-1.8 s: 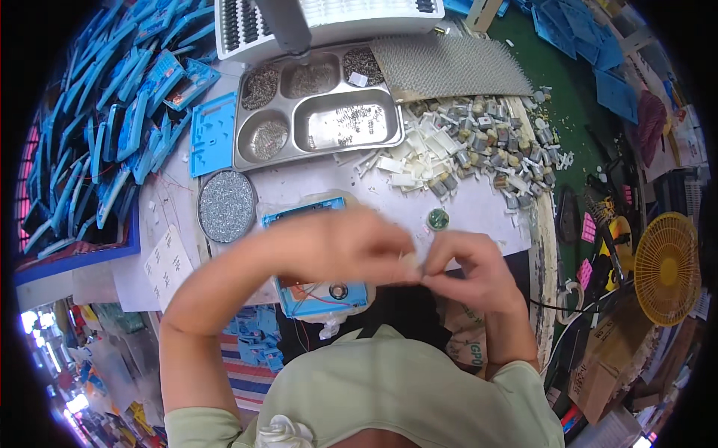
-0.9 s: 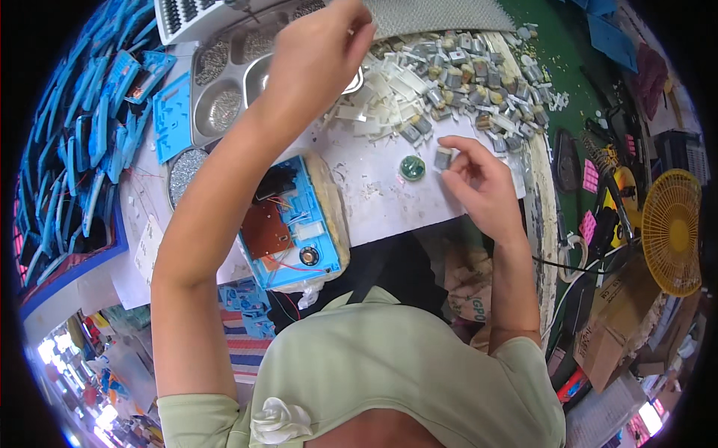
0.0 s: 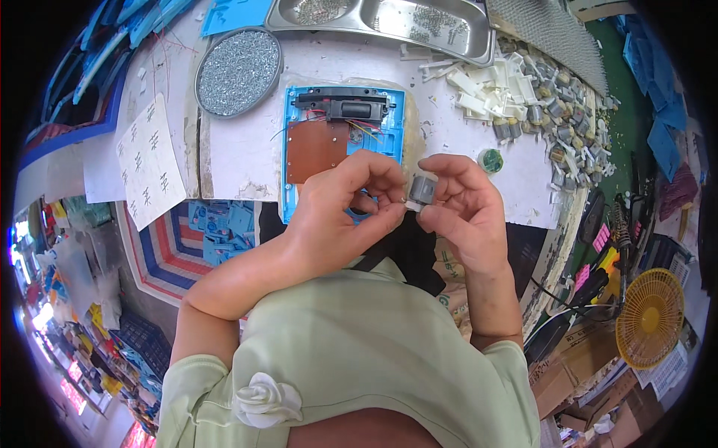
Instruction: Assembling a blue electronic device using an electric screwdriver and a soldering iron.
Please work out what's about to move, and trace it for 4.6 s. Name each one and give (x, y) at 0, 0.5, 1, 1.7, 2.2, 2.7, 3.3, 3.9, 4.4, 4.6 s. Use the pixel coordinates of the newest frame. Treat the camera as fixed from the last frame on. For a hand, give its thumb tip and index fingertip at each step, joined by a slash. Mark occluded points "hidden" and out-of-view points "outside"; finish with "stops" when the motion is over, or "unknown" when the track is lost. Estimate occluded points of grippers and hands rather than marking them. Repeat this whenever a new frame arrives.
small grey motor: (422, 189) (412, 197) (398, 211) (466, 160) (430, 126) (391, 158) (393, 142) (390, 145) (385, 147) hidden
left hand: (395, 210)/(396, 181) (386, 202)/(387, 193) (371, 212)/(374, 201) (354, 145)/(373, 133) (360, 171)/(365, 159) (342, 201)/(354, 185) (347, 201)/(356, 184) (349, 199)/(358, 184) (339, 210)/(342, 179) (328, 209)/(336, 183)
right hand: (417, 213)/(419, 160) (411, 210)/(426, 170) (406, 224)/(404, 208) (465, 177)/(474, 151) (434, 144)/(437, 118) (403, 174)/(404, 152) (405, 157)/(406, 133) (407, 157)/(404, 135) (406, 160)/(395, 132) (359, 149)/(340, 128)

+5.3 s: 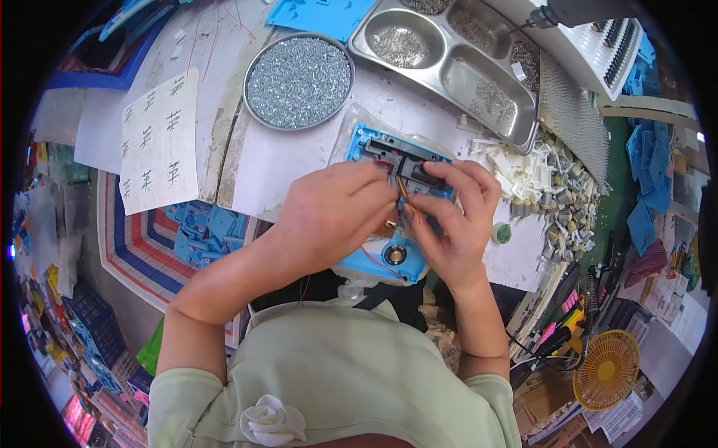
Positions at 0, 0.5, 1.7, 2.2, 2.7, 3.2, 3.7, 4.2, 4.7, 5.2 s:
black-handled soldering iron: (592, 316) (592, 316) (592, 316) (592, 316) (592, 316) (592, 316) (587, 338) (555, 295) (479, 279) (472, 274)
left hand: (382, 201)/(384, 189) (393, 200)/(409, 188) (401, 197)/(411, 189) (402, 201)/(415, 193) (403, 197)/(416, 192) (380, 216)/(399, 211) (408, 201)/(424, 198) stops
right hand: (416, 209)/(419, 197) (417, 207)/(427, 198) (421, 204)/(431, 195) (420, 210)/(432, 211) (578, 320)/(580, 315) (587, 319)/(588, 315) (585, 351)/(589, 342) (529, 304)/(539, 293) (457, 273)/(479, 266) (451, 270)/(474, 264)

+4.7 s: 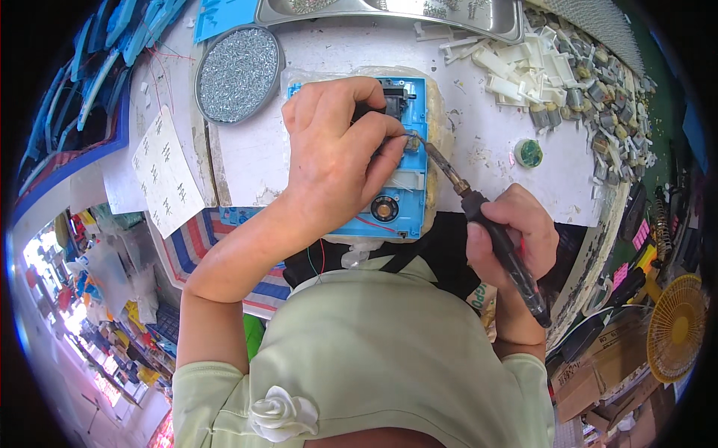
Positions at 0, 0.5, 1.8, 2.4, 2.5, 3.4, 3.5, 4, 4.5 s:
left hand: (388, 141)/(394, 131) (390, 142)/(394, 130) (390, 142)/(397, 130) (388, 147)/(395, 131) (385, 147)/(393, 132) (386, 150)/(398, 143) stops
right hand: (468, 218)/(490, 204) (459, 216)/(478, 203) (470, 218)/(491, 207) (473, 216)/(494, 206) (472, 215)/(493, 205) (469, 226)/(490, 215) (466, 229)/(486, 218) (459, 233)/(478, 222) (460, 232)/(479, 221)

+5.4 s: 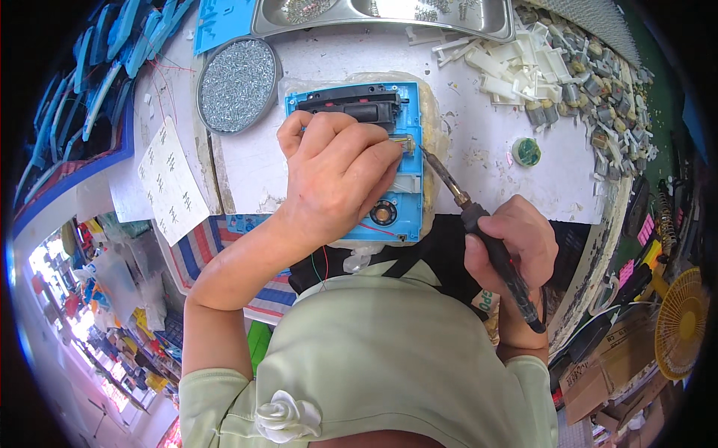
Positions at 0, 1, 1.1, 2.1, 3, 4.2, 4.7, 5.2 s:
black-handled soldering iron: (484, 230) (503, 220) (503, 221) (513, 216) (447, 127) (435, 201) (450, 209) (443, 205)
left hand: (383, 160)/(397, 149) (347, 187)/(368, 166) (349, 184)/(372, 165) (338, 171)/(344, 158) (355, 146)/(347, 141) (353, 138)/(340, 142) stops
right hand: (468, 229)/(487, 216) (491, 220)/(516, 206) (489, 220)/(514, 207) (496, 216)/(523, 196) (412, 156)/(431, 108) (431, 208)/(416, 201) (437, 213)/(436, 203) (433, 206)/(431, 194)

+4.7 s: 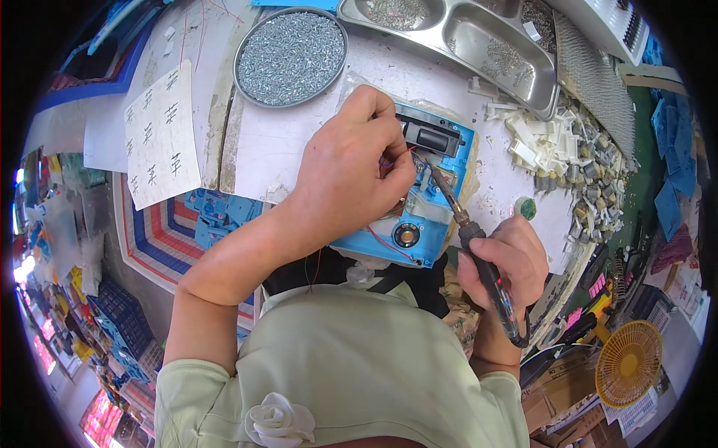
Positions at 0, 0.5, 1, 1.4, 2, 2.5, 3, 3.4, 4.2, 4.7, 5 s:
black-handled soldering iron: (477, 245) (473, 241) (466, 233) (465, 231) (473, 237) (492, 249) (496, 248) (534, 254) (480, 199) (524, 282) (486, 281)
left hand: (402, 157)/(391, 157) (403, 158)/(391, 155) (404, 159)/(392, 154) (404, 159)/(392, 154) (404, 157)/(392, 153) (401, 151)/(392, 147) (400, 153)/(393, 149) (406, 199)/(411, 186) (414, 197)/(414, 192) (401, 211)/(410, 207) (394, 213)/(398, 211)
right hand: (458, 245)/(475, 239) (457, 239)/(473, 231) (450, 230)/(464, 220) (450, 228)/(463, 218) (457, 236)/(475, 224) (474, 249)/(496, 239) (479, 246)/(501, 237) (516, 257)/(546, 243) (438, 203)/(473, 167) (521, 295)/(540, 271) (481, 289)/(494, 276)

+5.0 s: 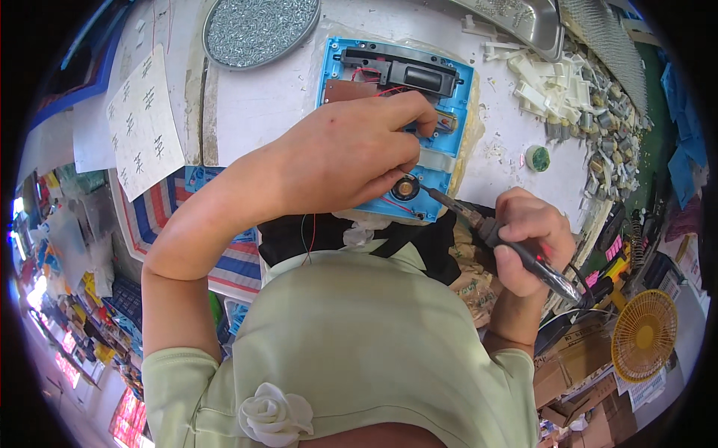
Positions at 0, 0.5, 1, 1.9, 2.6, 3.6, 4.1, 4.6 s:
black-handled soldering iron: (499, 239) (489, 228) (497, 233) (489, 227) (513, 233) (493, 229) (610, 278) (626, 305)
left hand: (390, 166)/(393, 162) (390, 166)/(395, 161) (388, 168)/(393, 162) (390, 167)/(394, 161) (387, 167)/(391, 161) (390, 171)/(397, 164) (382, 169)/(391, 160) (370, 171)/(385, 160)
right hand: (495, 248)/(509, 233) (482, 232)/(491, 218) (486, 238)/(501, 221) (480, 229)/(492, 211) (507, 241)/(520, 220) (481, 230)/(494, 213) (616, 288)/(614, 282) (636, 293)/(635, 292)

